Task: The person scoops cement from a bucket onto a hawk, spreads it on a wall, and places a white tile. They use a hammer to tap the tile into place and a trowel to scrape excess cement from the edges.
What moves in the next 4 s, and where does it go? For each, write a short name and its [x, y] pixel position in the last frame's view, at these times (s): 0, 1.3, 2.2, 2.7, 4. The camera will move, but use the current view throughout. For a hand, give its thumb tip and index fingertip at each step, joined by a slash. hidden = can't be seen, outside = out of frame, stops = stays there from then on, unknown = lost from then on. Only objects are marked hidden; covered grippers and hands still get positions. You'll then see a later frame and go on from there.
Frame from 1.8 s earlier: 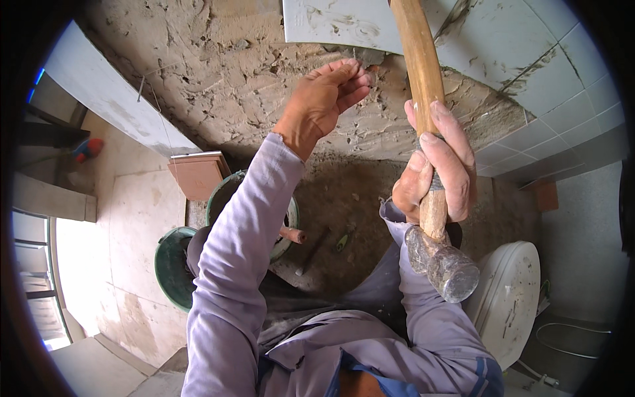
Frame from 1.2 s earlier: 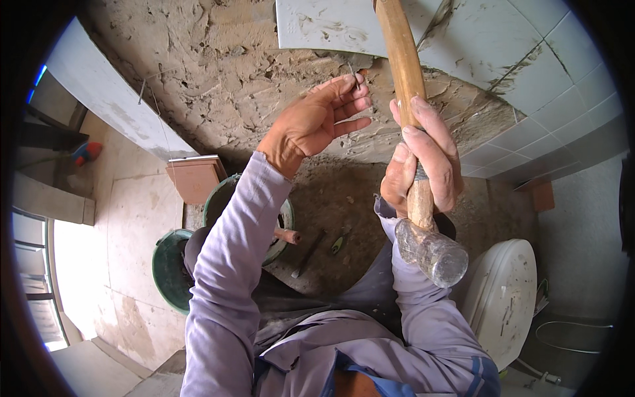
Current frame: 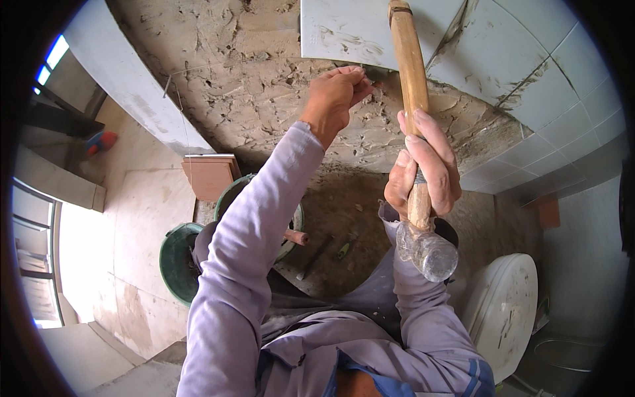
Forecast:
wooden-handled hammer: [418, 144] [380, 142] [362, 127] [359, 125] [347, 131]
left hand: [359, 69]/[361, 71] [346, 70]/[346, 68] [330, 65]/[336, 67] [336, 63]/[339, 65] [327, 63]/[339, 66]
right hand: [407, 145]/[412, 137] [355, 140]/[365, 134] [332, 121]/[345, 118] [332, 120]/[343, 117] [329, 129]/[330, 119]

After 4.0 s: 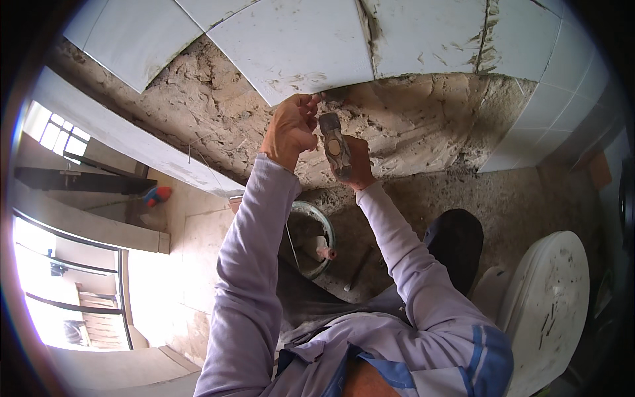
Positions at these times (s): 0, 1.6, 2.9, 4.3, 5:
wooden-handled hammer: [339, 151] [340, 147] [339, 143] [373, 215] [394, 200]
left hand: [305, 96]/[317, 95] [305, 103]/[319, 97] [309, 104]/[322, 98] [290, 103]/[281, 108] [286, 94]/[266, 82]
right hand: [323, 153]/[321, 145] [318, 145]/[317, 138] [316, 145]/[316, 136] [357, 218]/[361, 217] [374, 196]/[379, 187]

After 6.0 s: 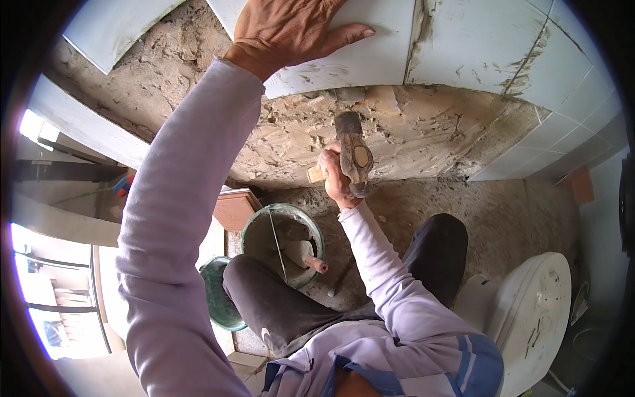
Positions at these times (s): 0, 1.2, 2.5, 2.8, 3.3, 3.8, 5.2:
wooden-handled hammer: [342, 164] [346, 148] [531, 349] [561, 252] [535, 175] [426, 172] [393, 195]
left hand: [372, 32]/outside [374, 28]/outside [348, 70]/outside [347, 67]/outside [350, 69]/outside [354, 75]/outside unknown
right hand: [314, 158]/[319, 158] [319, 155]/[324, 154] [385, 249]/[402, 240] [383, 231]/[402, 224] [387, 200]/[408, 190] [434, 206]/[444, 176] [393, 197]/[394, 191]

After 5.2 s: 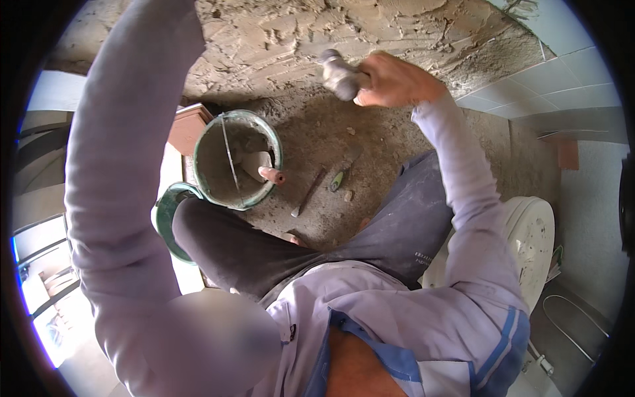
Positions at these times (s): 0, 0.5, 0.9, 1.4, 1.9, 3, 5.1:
wooden-handled hammer: [359, 79] [415, 130] [409, 151] [400, 147] stops
green-handled putty knife: [341, 176] [341, 176] [341, 176] [348, 182] hidden outside [268, 151]
right hand: [363, 100]/[365, 94] [382, 143]/[384, 132] [389, 147]/[393, 135] [344, 181]/[345, 171] [382, 142]/[379, 123] [379, 6]/outside [270, 164]/[280, 150]

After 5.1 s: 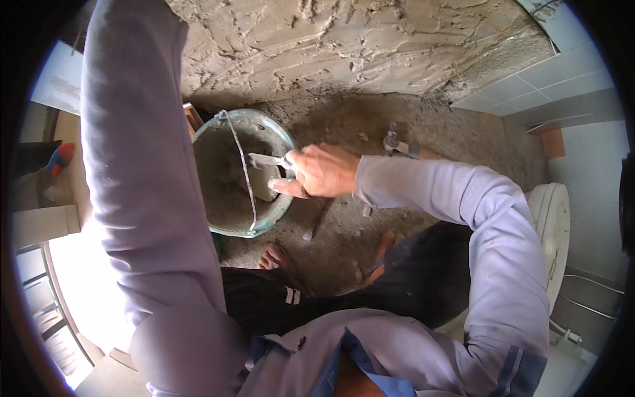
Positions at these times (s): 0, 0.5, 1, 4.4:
green-handled putty knife: [283, 163] [343, 128] [415, 94] [286, 149]
right hand: [289, 179]/[299, 162] [237, 217]/[231, 206] [430, 110]/[420, 86] [291, 175]/[295, 154]

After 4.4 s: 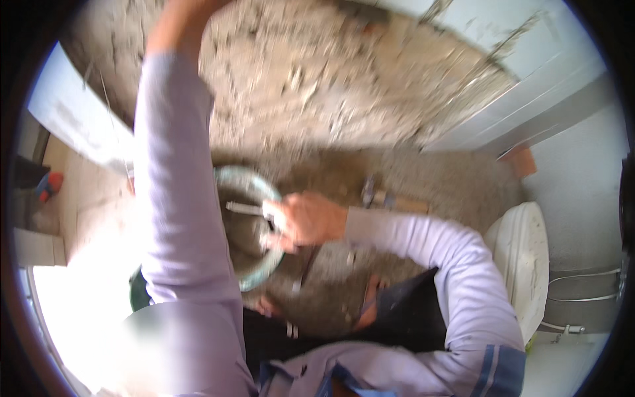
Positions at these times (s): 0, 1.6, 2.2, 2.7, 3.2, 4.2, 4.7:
green-handled putty knife: [264, 211] [461, 33] hidden hidden hidden outside outside
right hand: [272, 235]/[272, 215] [482, 53]/[468, 29] unknown

